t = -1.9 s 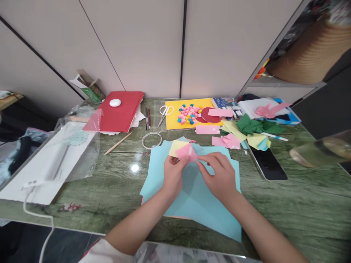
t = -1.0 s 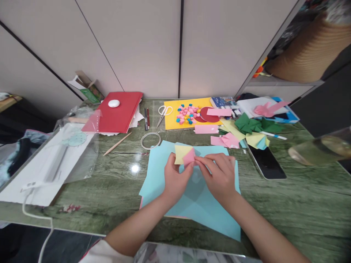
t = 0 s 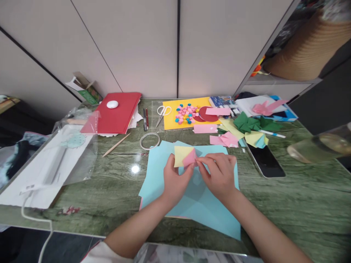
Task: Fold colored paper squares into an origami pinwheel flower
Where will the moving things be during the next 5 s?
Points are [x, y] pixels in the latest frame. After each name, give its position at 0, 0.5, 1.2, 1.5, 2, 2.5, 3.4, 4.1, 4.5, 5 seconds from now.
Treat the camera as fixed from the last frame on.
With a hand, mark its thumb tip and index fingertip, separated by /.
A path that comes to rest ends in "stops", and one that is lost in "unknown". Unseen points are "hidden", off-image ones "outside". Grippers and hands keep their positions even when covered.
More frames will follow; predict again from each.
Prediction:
pink, yellow and blue folded origami flower: [185, 156] [185, 156] [190, 155] [188, 151] [188, 148] [184, 154] [183, 156] [180, 155] [175, 152] [182, 157]
left hand: [194, 163]/[185, 161] [193, 162]/[186, 162] [194, 162]/[191, 153] [191, 159]/[188, 151] [190, 160]/[188, 153] [190, 161]/[192, 159] [188, 160]/[187, 158] [183, 154]/[182, 162] [176, 150]/[177, 153] [185, 155]/[186, 155]
right hand: [200, 161]/[199, 160] [199, 161]/[198, 162] [240, 138]/[240, 132] [213, 145]/[209, 159] [203, 154]/[206, 159] [202, 156]/[202, 160] [196, 163]/[197, 167] [192, 163]/[197, 174] [202, 156]/[205, 164] [201, 157]/[200, 157]

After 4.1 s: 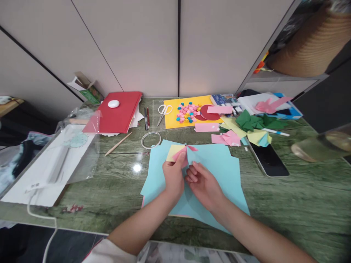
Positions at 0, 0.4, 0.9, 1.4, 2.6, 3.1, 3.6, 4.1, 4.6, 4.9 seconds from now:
left hand: [184, 153]/[184, 161] [177, 149]/[178, 152] [186, 154]/[187, 154] [184, 155]/[185, 159] [185, 156]/[183, 163] [185, 156]/[184, 162] [185, 156]/[184, 165] [185, 156]/[186, 161] [178, 153]/[178, 161] [178, 152]/[178, 160]
right hand: [193, 162]/[199, 173] [203, 155]/[207, 163] [202, 156]/[201, 156] [194, 161]/[191, 163] [192, 163]/[187, 163] [190, 164]/[186, 164] [190, 164]/[185, 164] [191, 162]/[187, 162] [183, 168]/[178, 164] [187, 172]/[177, 167]

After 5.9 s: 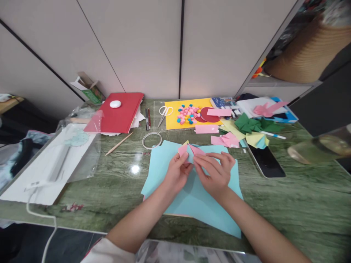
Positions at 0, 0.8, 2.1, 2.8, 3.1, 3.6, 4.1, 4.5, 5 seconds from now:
pink, yellow and blue folded origami flower: [189, 151] [195, 156] [194, 161] [195, 164] [196, 162] [192, 158] [193, 163] [192, 166] [192, 168]
left hand: [188, 153]/[187, 155] [189, 151]/[192, 154] [186, 165]/[191, 158] [186, 173]/[189, 161] [187, 172]/[190, 150] [188, 162]/[194, 151] [188, 160]/[194, 154] [187, 161]/[192, 162] [184, 162]/[191, 164]
right hand: [198, 161]/[195, 160] [205, 160]/[196, 152] [204, 160]/[197, 154] [202, 162]/[197, 154] [204, 161]/[197, 153] [199, 159]/[194, 155] [198, 158]/[194, 157] [194, 159]/[193, 159] [195, 161]/[192, 164]

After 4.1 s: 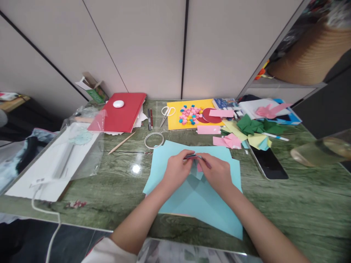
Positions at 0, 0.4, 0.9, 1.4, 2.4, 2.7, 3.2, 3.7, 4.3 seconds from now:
pink, yellow and blue folded origami flower: [195, 163] [194, 166] [194, 168] [195, 168] [197, 162] [197, 164] [197, 164] [196, 162] [197, 173]
left hand: [190, 160]/[196, 154] [189, 161]/[194, 162] [186, 162]/[192, 164] [187, 162]/[194, 160] [193, 162]/[200, 155] [194, 164]/[202, 158] [190, 159]/[197, 154] [190, 157]/[195, 156] [193, 165]/[197, 168]
right hand: [200, 158]/[196, 157] [196, 159]/[195, 159] [197, 161]/[194, 164] [199, 162]/[194, 162] [200, 159]/[197, 142] [202, 160]/[195, 143] [200, 156]/[201, 149] [199, 156]/[199, 162] [200, 158]/[201, 163]

